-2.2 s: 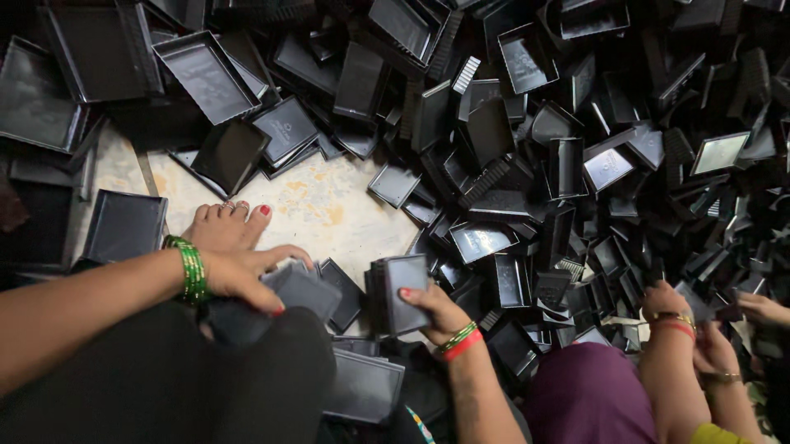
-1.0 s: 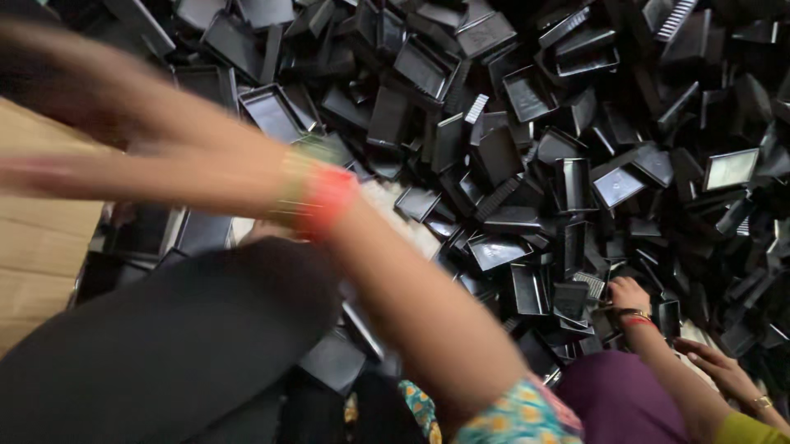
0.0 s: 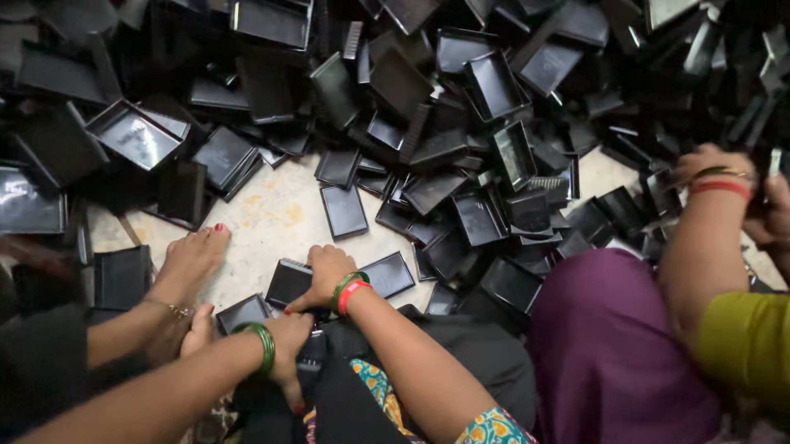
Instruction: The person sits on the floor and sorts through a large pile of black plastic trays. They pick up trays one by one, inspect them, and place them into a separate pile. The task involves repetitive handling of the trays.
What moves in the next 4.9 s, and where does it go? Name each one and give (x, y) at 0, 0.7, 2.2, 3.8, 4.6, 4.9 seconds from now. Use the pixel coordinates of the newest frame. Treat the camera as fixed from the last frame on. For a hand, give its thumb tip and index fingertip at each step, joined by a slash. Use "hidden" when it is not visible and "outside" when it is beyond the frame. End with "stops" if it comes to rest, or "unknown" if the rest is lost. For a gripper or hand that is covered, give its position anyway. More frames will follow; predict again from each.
black plastic case: (244, 317) (222, 350) (231, 303) hidden hidden hidden
black plastic case: (291, 284) (326, 323) (303, 259) hidden hidden hidden
left hand: (293, 406)/(304, 323) (266, 314)/(260, 299) (259, 248)/(277, 245) (206, 226)/(222, 227) (220, 245)/(212, 258) (258, 275)/(248, 285)
right hand: (279, 316)/(312, 259) (338, 352)/(333, 296) (286, 240)/(289, 223) unknown

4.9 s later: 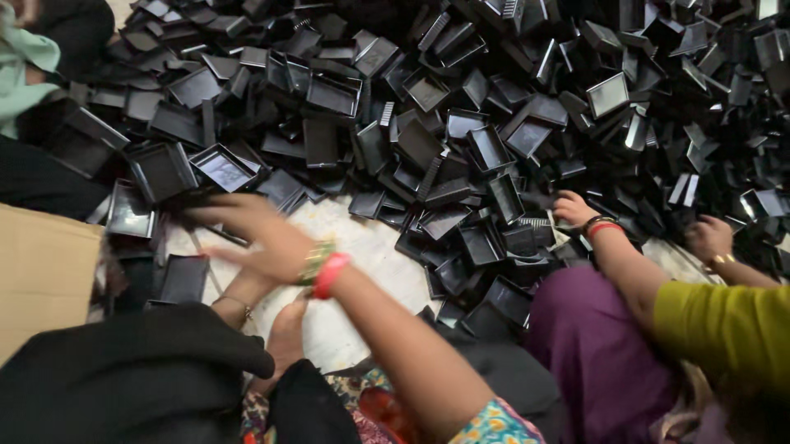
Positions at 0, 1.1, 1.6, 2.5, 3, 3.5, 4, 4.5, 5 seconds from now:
black plastic tray: hidden (311, 193) (325, 163) (330, 237) (328, 234) (328, 230) hidden hidden hidden
black plastic tray: hidden (367, 237) (353, 222) (319, 186) (328, 184) (315, 188) (342, 235) (331, 215) (331, 215)
black plastic tray: hidden (390, 206) (390, 206) (390, 206) (390, 206) (390, 206) (390, 206) (387, 206) (360, 233)
large glossy black tray: (223, 168) (223, 168) (223, 168) (223, 168) (223, 168) (223, 168) (223, 168) (245, 158) (237, 159)
left hand: (310, 271)/(296, 284) (313, 208)/(299, 187) (336, 153)/(318, 160) (311, 191)/(338, 216) (313, 193)/(339, 229) (315, 201)/(342, 224) (358, 258)/(346, 268) (251, 184)/(228, 166) (267, 293)/(268, 278)
right hand: (211, 256)/(195, 214) (391, 267)/(397, 246) (440, 243)/(457, 220) (337, 240)/(353, 201) (349, 227)/(359, 202) (329, 245)/(344, 211) (354, 224)/(367, 244) (387, 211)/(384, 198) (342, 220)/(356, 193)

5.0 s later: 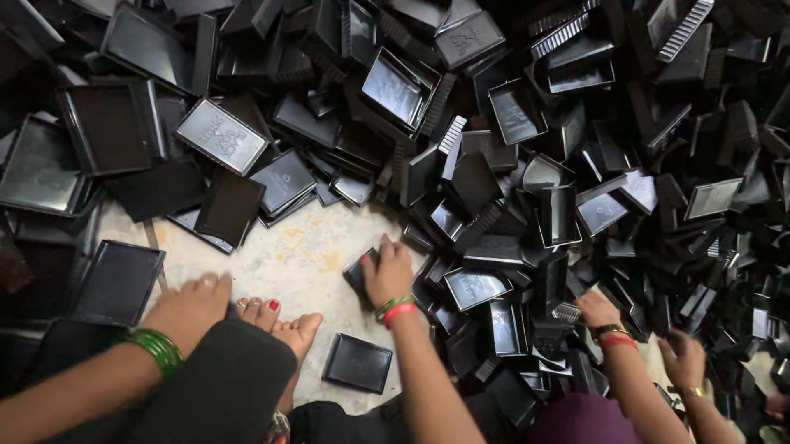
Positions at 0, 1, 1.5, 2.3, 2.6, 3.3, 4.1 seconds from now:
black plastic tray: (363, 274) (369, 287) (349, 283) (362, 394) stops
large glossy black tray: (222, 136) (222, 136) (222, 136) (233, 137) (204, 137) hidden hidden
ribbed black plastic tray: hidden hidden hidden hidden hidden (231, 208) (330, 274)
black plastic tray: hidden hidden hidden hidden (428, 284) (373, 259) (371, 283)
left hand: (222, 307)/(227, 283) (363, 282)/(350, 243) (357, 279)/(345, 258) (227, 145)/(265, 116) (233, 181)/(181, 111) (260, 203)/(241, 206) (329, 284)/(339, 256)
right hand: (345, 245)/(371, 211) (370, 268)/(374, 231) (379, 258)/(364, 230) (392, 284)/(414, 271) (422, 281)/(446, 261) (390, 231)/(393, 237) (373, 264)/(372, 223)

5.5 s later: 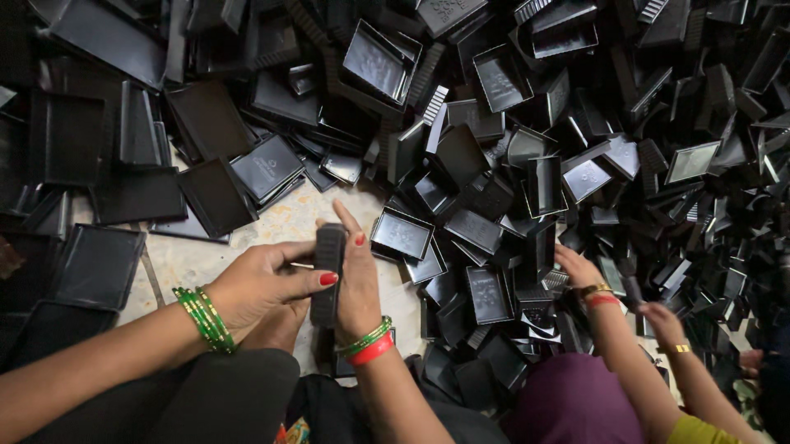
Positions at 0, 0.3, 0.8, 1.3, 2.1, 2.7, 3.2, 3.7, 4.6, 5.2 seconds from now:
black plastic tray: (338, 274) (339, 285) (361, 337) (382, 285) (382, 285) (382, 285) (382, 285) (382, 285) hidden hidden
black plastic tray: hidden hidden hidden (384, 233) (342, 239) (318, 250) (365, 340) (337, 360) stops
shallow black plastic tray: (188, 224) (188, 224) (188, 224) (213, 229) (201, 230) (201, 230) (201, 230) (210, 228) (322, 246) (322, 263)
left hand: (327, 275)/(338, 256) (333, 292)/(301, 300) (223, 199)/(257, 169) (201, 231)/(209, 218) (351, 243)/(343, 217) (325, 214)/(306, 218) (321, 297)/(290, 291) (205, 256)/(198, 208) (329, 269)/(329, 199) (324, 242)/(321, 203)
right hand: (356, 238)/(335, 213) (357, 236)/(346, 248) (357, 304)/(381, 288) (376, 241)/(402, 211) (382, 217)/(355, 197) (360, 221)/(327, 222) (370, 337)/(367, 310) (340, 330)/(359, 306) (335, 272)/(337, 223) (369, 240)/(353, 212)

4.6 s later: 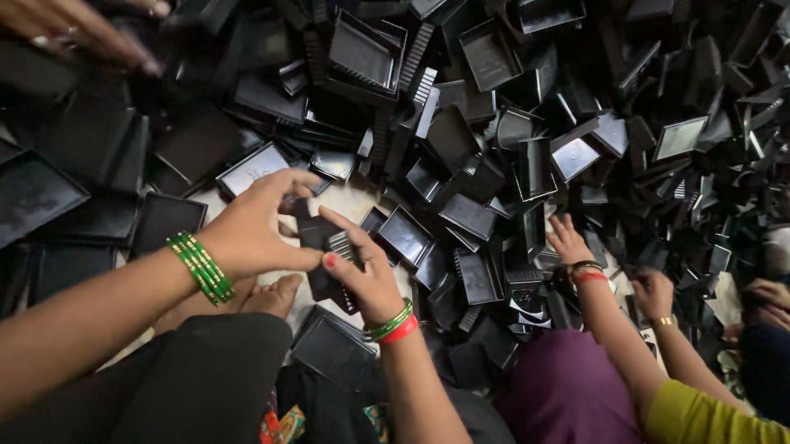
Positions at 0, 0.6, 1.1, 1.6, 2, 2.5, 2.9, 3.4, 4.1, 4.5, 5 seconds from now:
shallow black plastic tray: (309, 234) (309, 252) hidden hidden hidden hidden hidden hidden hidden hidden hidden
ribbed black plastic tray: (339, 265) (334, 254) (321, 337) (334, 353) (334, 353) (334, 353) (334, 353) (334, 353) hidden hidden hidden
black plastic tray: hidden hidden (248, 212) (226, 218) (213, 212) (294, 226) (310, 242) (295, 235) (310, 277) (362, 378) (362, 378)
ribbed black plastic tray: hidden hidden hidden hidden hidden (361, 221) (328, 229) (315, 234) hidden hidden hidden
black plastic tray: hidden hidden hidden hidden hidden hidden hidden hidden (279, 209) (288, 210) (310, 219)
ribbed black plastic tray: hidden hidden hidden hidden hidden hidden (378, 235) (378, 235) (378, 235) (378, 235) (365, 214)
left hand: (319, 258)/(316, 186) (311, 231)/(307, 190) (246, 181)/(220, 155) (229, 188)/(202, 168) (206, 185)/(180, 164) (293, 205)/(294, 192) (313, 218)/(328, 219) (293, 202)/(302, 190) (313, 273)/(288, 264) (295, 228)/(273, 179) (294, 227)/(278, 203)
right hand: (325, 261)/(324, 210) (359, 226)/(341, 199) (307, 362)/(328, 288) (271, 204)/(268, 168) (319, 226)/(334, 202) (392, 201)/(379, 199) (342, 206)/(316, 201) (318, 236)/(312, 194) (323, 282)/(319, 272) (374, 298)/(379, 280) (330, 233)/(389, 213)

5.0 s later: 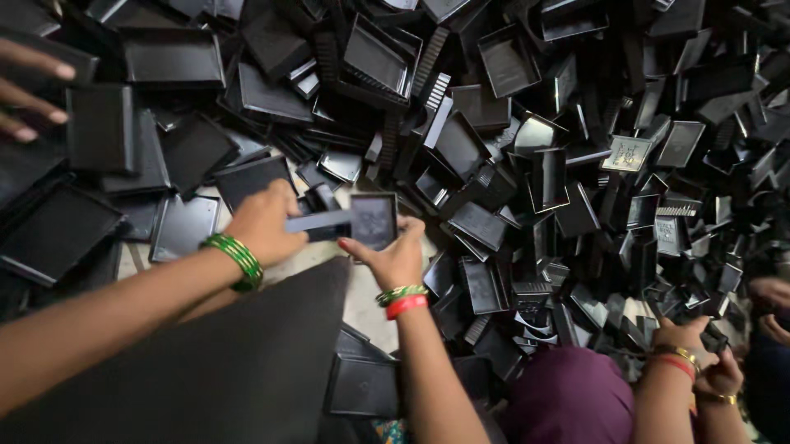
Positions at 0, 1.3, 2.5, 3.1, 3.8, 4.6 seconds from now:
ribbed black plastic tray: (374, 221) (363, 213) (365, 384) (372, 389) hidden hidden
black plastic tray: hidden hidden (351, 228) (372, 238) (369, 282) (435, 218)
left hand: (302, 230)/(286, 204) (356, 225)/(338, 194) (315, 259)/(292, 220) (344, 184)/(321, 160) (414, 134)/(387, 100) (394, 176)/(408, 183)
right hand: (338, 237)/(398, 219) (357, 227)/(380, 179) (381, 373)/(373, 343) (368, 252)/(387, 225) (371, 309)/(383, 267) (428, 230)/(432, 202)

